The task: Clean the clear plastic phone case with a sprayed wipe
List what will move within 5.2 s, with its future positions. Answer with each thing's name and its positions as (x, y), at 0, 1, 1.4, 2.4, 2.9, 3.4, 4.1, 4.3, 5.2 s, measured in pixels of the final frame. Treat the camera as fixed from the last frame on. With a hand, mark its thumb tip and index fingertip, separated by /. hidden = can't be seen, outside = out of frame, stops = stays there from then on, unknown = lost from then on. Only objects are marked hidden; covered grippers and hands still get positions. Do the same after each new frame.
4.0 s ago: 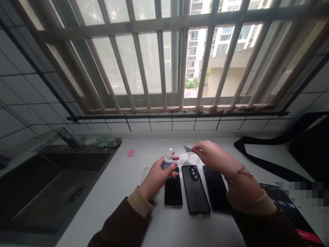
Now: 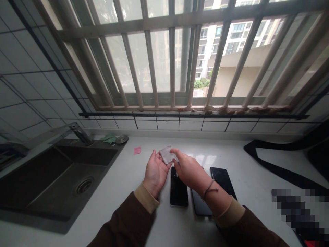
small white spray bottle with blue label: hidden (189, 145) (200, 148) hidden hidden hidden (195, 155) stops
gray cleaning wipe: (167, 155) (167, 155) (168, 156) (173, 156) (180, 152) (180, 154) (190, 144) (194, 142) (172, 151)
clear plastic phone case: (154, 174) (154, 174) (154, 174) (154, 174) (154, 174) (158, 171) (164, 166) (172, 167) (173, 173)
left hand: (156, 150)/(167, 147) (156, 149)/(165, 147) (160, 152)/(165, 147) (169, 151)/(171, 150) (155, 162)/(152, 162) unknown
right hand: (174, 160)/(169, 151) (185, 147)/(187, 140) (195, 148)/(196, 146) (179, 150)/(177, 145) (182, 145)/(178, 149) (182, 145)/(181, 152) (193, 137)/(190, 140) (197, 136)/(195, 135) (169, 164)/(164, 161)

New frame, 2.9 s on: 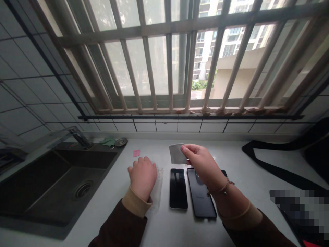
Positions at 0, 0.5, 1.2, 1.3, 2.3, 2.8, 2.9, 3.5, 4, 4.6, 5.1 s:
gray cleaning wipe: (178, 154) (177, 156) (188, 145) (191, 143) (170, 153) (169, 154) (169, 154) (163, 164) (159, 174) (178, 156) (166, 158)
clear plastic phone case: (156, 188) (158, 180) (162, 168) (171, 169) (172, 176) (171, 176) (170, 176) (167, 171) (157, 166) (164, 168) (170, 175)
right hand: (180, 147)/(176, 150) (180, 147)/(179, 154) (190, 139)/(188, 141) (195, 138)/(192, 137) (168, 166)/(162, 163) (166, 166)/(160, 157) (166, 166)/(159, 158) (164, 171)/(161, 171) (163, 179)/(161, 181) (181, 146)/(179, 150) (171, 163)/(162, 154)

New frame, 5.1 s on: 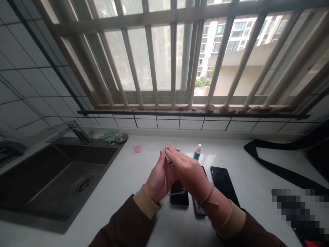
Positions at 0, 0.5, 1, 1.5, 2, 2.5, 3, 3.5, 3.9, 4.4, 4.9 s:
gray cleaning wipe: (169, 155) (164, 172) (187, 146) (171, 157) (167, 163) (168, 176) (177, 146) (167, 176) (177, 163) (176, 157) (189, 160)
clear plastic phone case: (173, 173) (165, 167) (170, 167) (173, 172) (162, 165) (158, 164) (172, 169) (163, 163) (172, 172) (173, 188) (174, 178)
left hand: (164, 151)/(173, 144) (156, 149)/(161, 144) (158, 149)/(170, 147) (164, 151)/(176, 149) (151, 151)/(162, 147) (146, 152)/(157, 146) (160, 151)/(174, 149) (150, 150)/(163, 147) (162, 150)/(177, 152) (173, 157)/(191, 174) (169, 153)/(185, 163)
right hand: (174, 160)/(165, 151) (172, 175)/(165, 177) (189, 144)/(183, 143) (176, 162)/(169, 156) (172, 173)/(165, 172) (171, 174)/(170, 182) (182, 153)/(174, 147) (175, 176)/(171, 183) (180, 155)/(173, 158) (179, 154)/(173, 156) (190, 153)/(187, 160)

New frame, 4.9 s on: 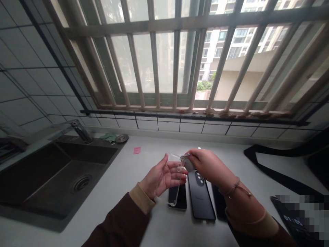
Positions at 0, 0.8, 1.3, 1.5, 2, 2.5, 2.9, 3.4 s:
gray cleaning wipe: (188, 163) (181, 156) (175, 171) (185, 151) (172, 170) (168, 171) (166, 177) (174, 164)
clear plastic phone case: (172, 180) (170, 169) (161, 164) (168, 169) (160, 165) (148, 158) (146, 159) (151, 160)
left hand: (169, 155)/(184, 165) (163, 153)/(175, 159) (151, 150)/(162, 149) (160, 152)/(171, 154) (150, 151)/(159, 149) (141, 149)/(149, 145) (140, 153)/(144, 145) (140, 153)/(149, 147)
right hand: (190, 156)/(186, 162) (183, 151)/(178, 152) (176, 163)/(174, 171) (188, 149)/(183, 149) (173, 163)/(168, 168) (171, 167)/(168, 175) (165, 172)/(162, 177) (177, 158)/(173, 164)

